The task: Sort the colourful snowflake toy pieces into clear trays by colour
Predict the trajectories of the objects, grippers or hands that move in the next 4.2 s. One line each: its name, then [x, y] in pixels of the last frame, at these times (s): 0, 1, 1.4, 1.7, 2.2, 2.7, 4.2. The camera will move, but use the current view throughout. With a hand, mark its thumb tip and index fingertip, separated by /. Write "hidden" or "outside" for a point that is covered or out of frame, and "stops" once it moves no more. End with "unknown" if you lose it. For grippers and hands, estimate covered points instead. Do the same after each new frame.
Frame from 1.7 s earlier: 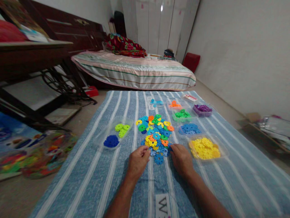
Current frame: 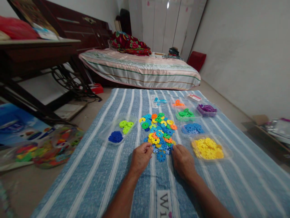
blue snowflake piece: [161, 157] [161, 157] [161, 157] [160, 158] [163, 150] hidden hidden
left hand: [152, 148]/[153, 146] [152, 148]/[153, 147] [152, 149]/[153, 147] [152, 148]/[154, 147] [152, 149]/[153, 147] [151, 149]/[153, 148] [143, 130]/[144, 131]
right hand: [175, 151]/[171, 148] [171, 150]/[168, 148] [170, 151]/[168, 146] [161, 164]/[161, 153] [165, 155]/[163, 155] [172, 137]/[171, 136] [165, 144]/[161, 145]

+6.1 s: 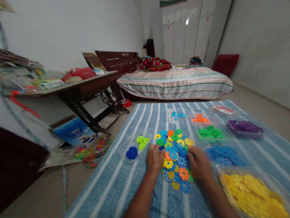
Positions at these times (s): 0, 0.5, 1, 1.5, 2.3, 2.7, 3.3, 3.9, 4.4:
dark blue snowflake piece: [162, 148] [163, 149] [149, 150] [133, 152] hidden hidden hidden hidden hidden
left hand: [163, 150]/[161, 147] [164, 151]/[163, 150] [161, 148]/[162, 153] [131, 149]/[130, 152] [161, 147]/[166, 142] [160, 149]/[164, 145] [186, 123]/[186, 120] [163, 153]/[166, 151] [171, 159]/[168, 158]

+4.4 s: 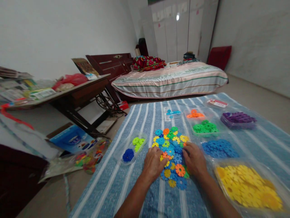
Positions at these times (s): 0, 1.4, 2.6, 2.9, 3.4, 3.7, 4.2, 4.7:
orange snowflake piece: [180, 170] [180, 170] [186, 114] hidden hidden hidden hidden hidden
orange snowflake piece: [166, 156] hidden [186, 114] hidden hidden hidden hidden hidden
left hand: [167, 158]/[165, 158] [173, 157]/[173, 161] [185, 115]/[183, 116] [178, 122]/[179, 123] [160, 158]/[160, 158] [161, 165]/[162, 161] [162, 167]/[166, 163] [162, 165]/[165, 163]

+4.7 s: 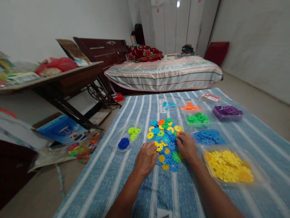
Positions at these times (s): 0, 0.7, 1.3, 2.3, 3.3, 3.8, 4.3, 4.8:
left hand: [156, 152]/[158, 151] [158, 152]/[163, 147] [162, 149]/[160, 145] [156, 136]/[158, 141] [156, 154]/[159, 155] [159, 163]/[159, 156] [154, 158]/[153, 163] [188, 135]/[189, 132]

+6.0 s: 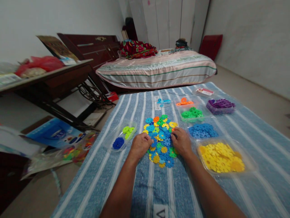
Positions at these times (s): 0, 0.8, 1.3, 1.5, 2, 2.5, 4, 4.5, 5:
blue snowflake piece: hidden hidden [153, 150] [153, 150] [154, 148] [170, 137] hidden hidden hidden
left hand: [152, 141]/[149, 143] [151, 147]/[152, 145] [148, 142]/[147, 143] [149, 144]/[149, 141] [153, 151]/[153, 149] [170, 135]/[168, 135] [162, 150]/[158, 150] [181, 143]/[182, 145] [166, 156]/[164, 150]

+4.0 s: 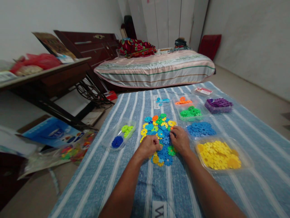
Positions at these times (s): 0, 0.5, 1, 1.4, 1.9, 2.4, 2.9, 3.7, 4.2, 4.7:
left hand: [161, 148]/[157, 148] [180, 141]/[181, 143] [165, 154]/[163, 149] [162, 148]/[159, 148] [179, 130]/[179, 127] [162, 158]/[162, 151] [159, 152]/[156, 151] [164, 158]/[162, 155] [160, 157]/[159, 155] [159, 142]/[158, 142]

